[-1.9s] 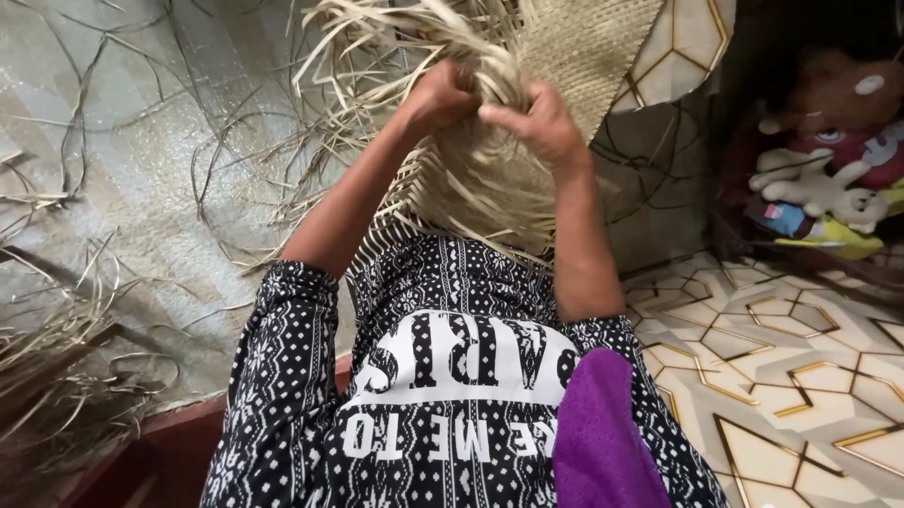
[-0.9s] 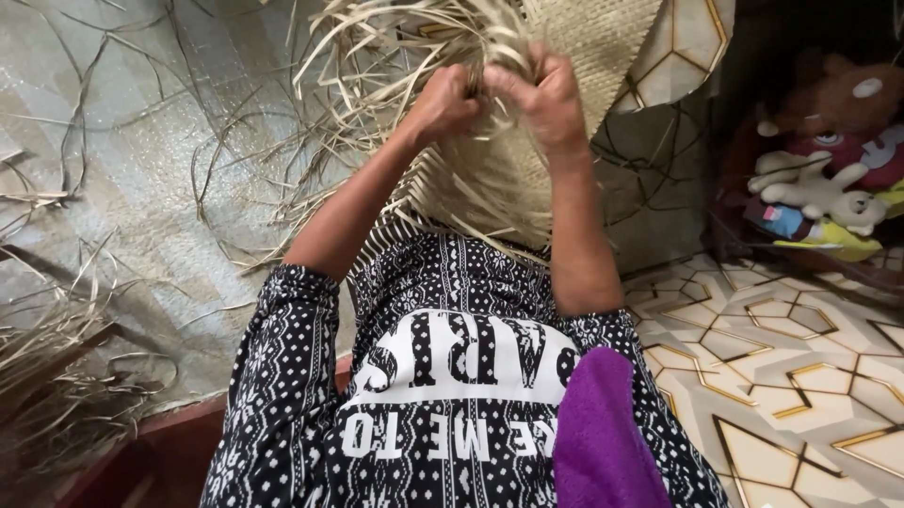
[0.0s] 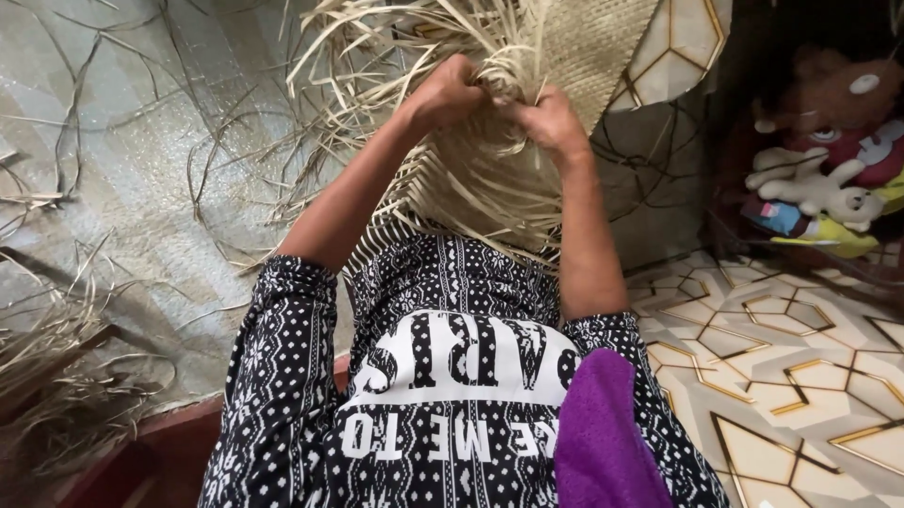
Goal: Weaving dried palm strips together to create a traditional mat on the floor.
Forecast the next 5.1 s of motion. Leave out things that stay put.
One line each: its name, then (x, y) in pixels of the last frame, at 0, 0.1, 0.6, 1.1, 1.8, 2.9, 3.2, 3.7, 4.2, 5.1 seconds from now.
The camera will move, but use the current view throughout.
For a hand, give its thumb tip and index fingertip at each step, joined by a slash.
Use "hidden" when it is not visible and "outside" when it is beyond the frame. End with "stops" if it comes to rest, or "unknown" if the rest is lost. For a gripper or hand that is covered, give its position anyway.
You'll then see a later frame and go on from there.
left hand: (484, 99)/(493, 107) (484, 101)/(497, 107) (481, 103)/(492, 110) (472, 96)/(479, 106) (497, 95)/(505, 104) (499, 95)/(493, 80) (484, 83)/(499, 70) (462, 5)/(462, 16) unknown
right hand: (497, 109)/(500, 106) (505, 100)/(503, 96) (503, 86)/(498, 73) (495, 97)/(501, 81) (535, 96)/(521, 91) (520, 72)/(593, 20) (480, 145)/(504, 101) (497, 186)/(510, 181) (509, 189)/(514, 181) (574, 259)/(600, 256)

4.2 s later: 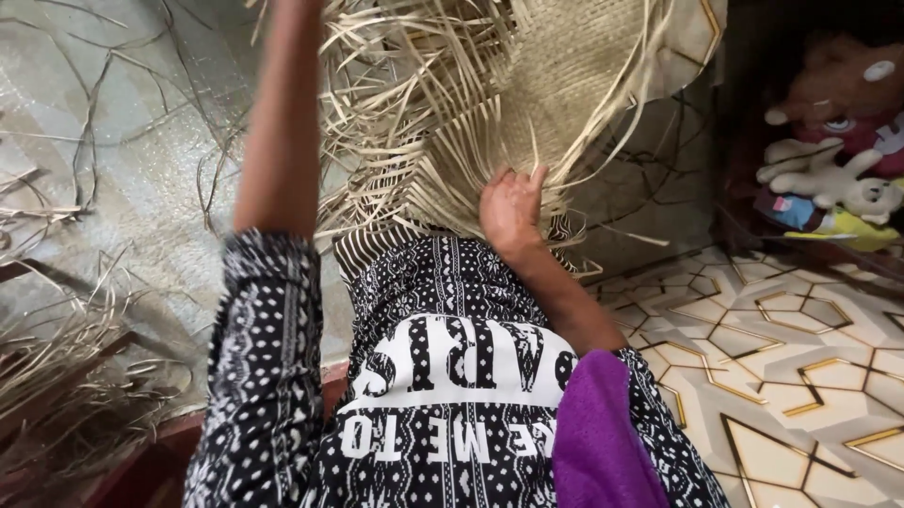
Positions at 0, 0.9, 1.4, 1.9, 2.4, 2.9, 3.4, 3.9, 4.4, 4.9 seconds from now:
partly woven palm mat: (511, 110) (508, 119) (513, 116) (511, 115) (515, 118) (514, 118) (516, 117) (510, 119) (496, 120) (504, 121)
right hand: (507, 189)/(512, 181) (577, 257)/(603, 253) (600, 253)/(624, 251) (510, 96)/(492, 88) (509, 102)/(509, 95) (483, 82)/(503, 108) (510, 85)/(506, 78) (500, 87)/(505, 84) (499, 81)/(500, 77) (490, 78)/(490, 72)

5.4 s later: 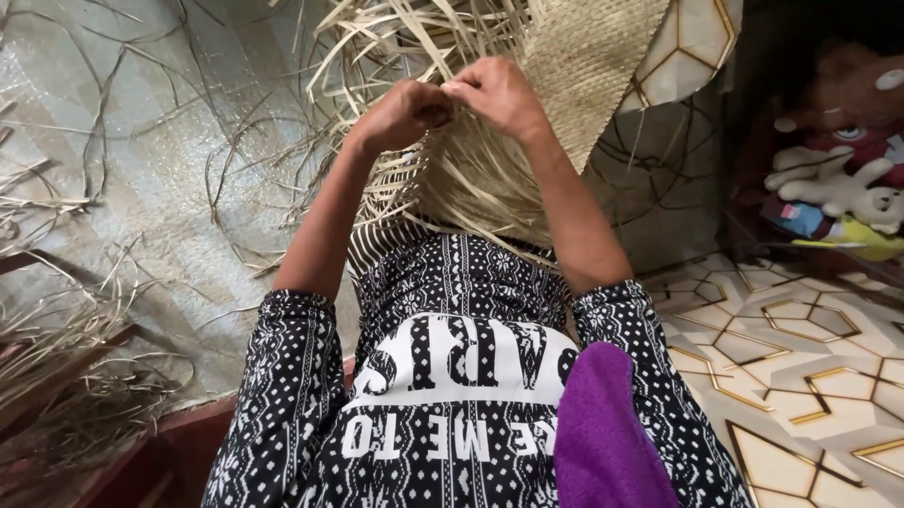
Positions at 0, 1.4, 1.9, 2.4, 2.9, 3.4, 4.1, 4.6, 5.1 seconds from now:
left hand: (443, 115)/(444, 125) (456, 113)/(457, 122) (460, 113)/(464, 123) (457, 128)/(465, 120) (458, 114)/(463, 121) (467, 105)/(467, 119) (465, 104)/(469, 112) (476, 103)/(472, 118) (470, 107)/(482, 109)
right hand: (450, 89)/(463, 101) (467, 81)/(471, 73) (464, 107)/(466, 97) (461, 79)/(455, 75) (463, 112)/(473, 105) (480, 120)/(481, 118) (472, 115)/(478, 112) (485, 109)/(485, 116) (477, 99)/(487, 95)

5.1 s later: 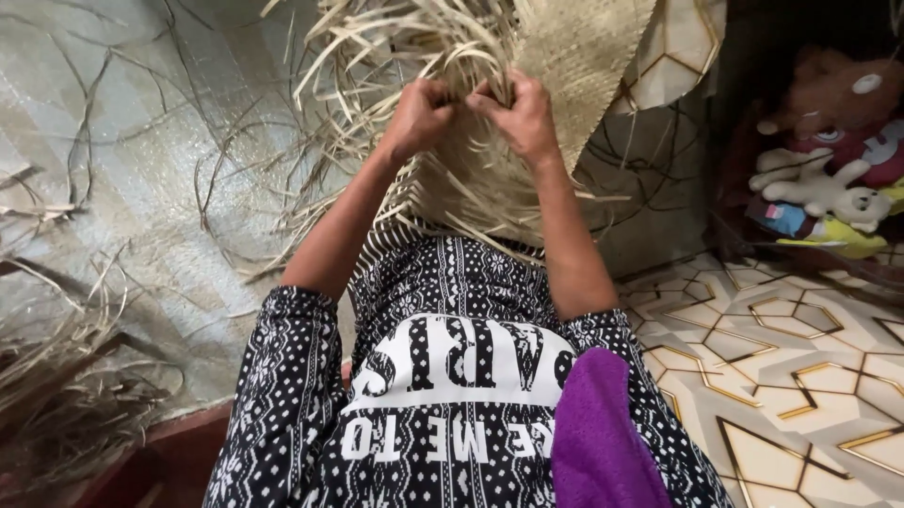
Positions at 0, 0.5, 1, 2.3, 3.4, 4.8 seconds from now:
left hand: (461, 109)/(473, 111) (468, 106)/(460, 114) (475, 108)/(471, 118) (476, 109)/(473, 115) (490, 95)/(491, 100) (482, 95)/(483, 111)
right hand: (468, 101)/(477, 97) (466, 116)/(478, 120) (485, 85)/(490, 87) (481, 68)/(483, 71) (489, 78)/(494, 79) (492, 67)/(512, 58)

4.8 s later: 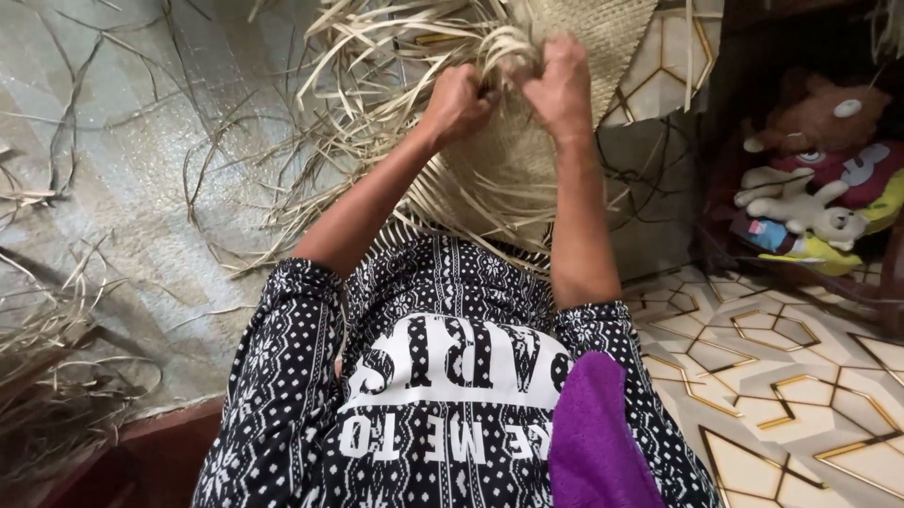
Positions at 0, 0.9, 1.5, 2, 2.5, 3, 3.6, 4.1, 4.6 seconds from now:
left hand: (489, 96)/(489, 112) (489, 95)/(487, 100) (497, 103)/(500, 100) (489, 94)/(494, 89) (493, 88)/(502, 85) (505, 85)/(505, 80) (495, 89)/(512, 68) unknown
right hand: (502, 69)/(522, 61) (491, 116)/(500, 96) (515, 83)/(515, 79) (516, 79)/(518, 67) (520, 103)/(520, 92) (453, 119)/(502, 81) (476, 167)/(511, 101) (468, 164)/(505, 161) (468, 170)/(516, 137)

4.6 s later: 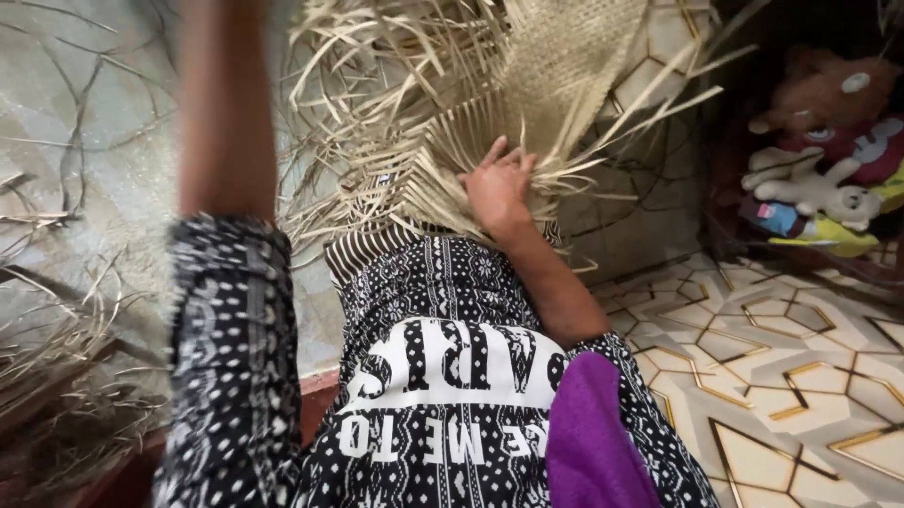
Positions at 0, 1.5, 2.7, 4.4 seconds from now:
left hand: (517, 28)/(508, 39) (498, 169)/(512, 155) (486, 147)/(496, 106) outside
right hand: (459, 176)/(505, 140) (505, 106)/(494, 96) (504, 99)/(507, 95) (502, 90)/(504, 81)

